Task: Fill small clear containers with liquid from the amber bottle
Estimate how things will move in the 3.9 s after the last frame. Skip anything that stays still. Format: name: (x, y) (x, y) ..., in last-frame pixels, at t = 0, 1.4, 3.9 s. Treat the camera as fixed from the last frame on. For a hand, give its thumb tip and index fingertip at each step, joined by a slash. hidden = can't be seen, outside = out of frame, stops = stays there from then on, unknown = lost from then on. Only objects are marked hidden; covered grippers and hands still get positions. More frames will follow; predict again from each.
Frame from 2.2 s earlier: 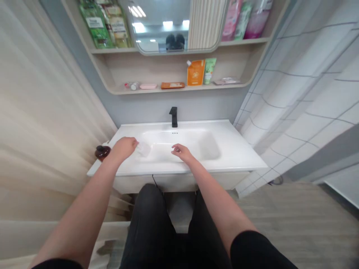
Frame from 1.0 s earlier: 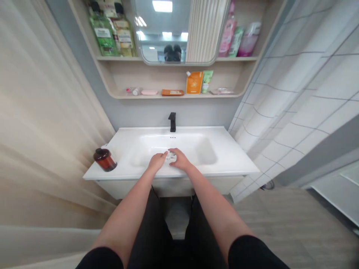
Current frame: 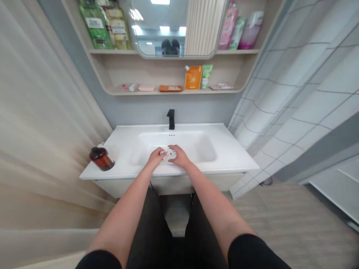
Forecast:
small clear bottle: (172, 155) (174, 152) (226, 151)
left hand: (166, 150)/(163, 155) (162, 148)/(160, 150) (115, 154)/(98, 154)
right hand: (169, 161)/(167, 147) (173, 158)/(172, 146) (222, 150)/(226, 146)

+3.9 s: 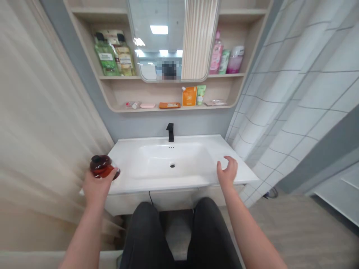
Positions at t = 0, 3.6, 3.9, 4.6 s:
amber bottle: (103, 167) (173, 166) stops
black bottle cap: (95, 159) (100, 180) stops
left hand: (117, 169)/(100, 168) (106, 178)/(101, 184) (104, 179)/(102, 185) (175, 170)/(170, 160)
right hand: (219, 161)/(223, 157) (170, 174)/(173, 164) (170, 174)/(173, 164) (170, 171)/(172, 160)

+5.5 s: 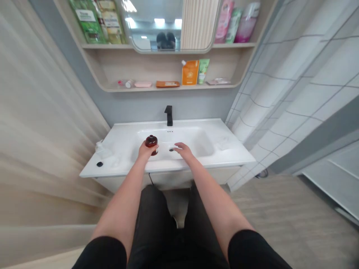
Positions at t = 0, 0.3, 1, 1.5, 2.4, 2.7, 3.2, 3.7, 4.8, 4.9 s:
small clear bottle: (224, 143) (224, 143) (181, 146) (172, 149) stops
amber bottle: (151, 143) (152, 144) (153, 144) (157, 147) stops
right hand: (174, 149)/(175, 146) (212, 141)/(224, 136) (179, 149)/(183, 140) (170, 154)/(172, 142) (171, 156)/(171, 145) stops

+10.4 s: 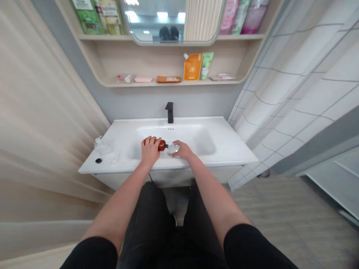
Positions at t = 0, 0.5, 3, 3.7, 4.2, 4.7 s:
small clear bottle: (173, 149) (173, 148) (239, 143) (233, 144) stops
amber bottle: (158, 145) (158, 145) (159, 144) (165, 147) (172, 143) (170, 145)
left hand: (158, 148)/(162, 139) (158, 148)/(162, 139) (164, 149)/(156, 141) (167, 152)/(163, 138) (107, 155)/(102, 151) (98, 155)/(91, 151)
right hand: (172, 156)/(172, 144) (172, 156)/(172, 144) (236, 139)/(245, 134) (163, 156)/(165, 142) (167, 149)/(173, 141) (167, 151)/(172, 142)

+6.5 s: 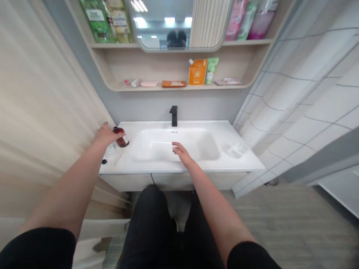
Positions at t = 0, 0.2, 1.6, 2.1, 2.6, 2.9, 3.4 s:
small clear bottle: (238, 150) (238, 150) (239, 149) (202, 148) (176, 151) stops
white pump top: hidden (113, 145) (159, 149) (154, 143) (164, 139) (172, 146) (173, 147)
right hand: (173, 148)/(172, 145) (173, 148)/(171, 146) (232, 150)/(249, 143) (198, 152)/(206, 144) (172, 157)/(178, 147) stops

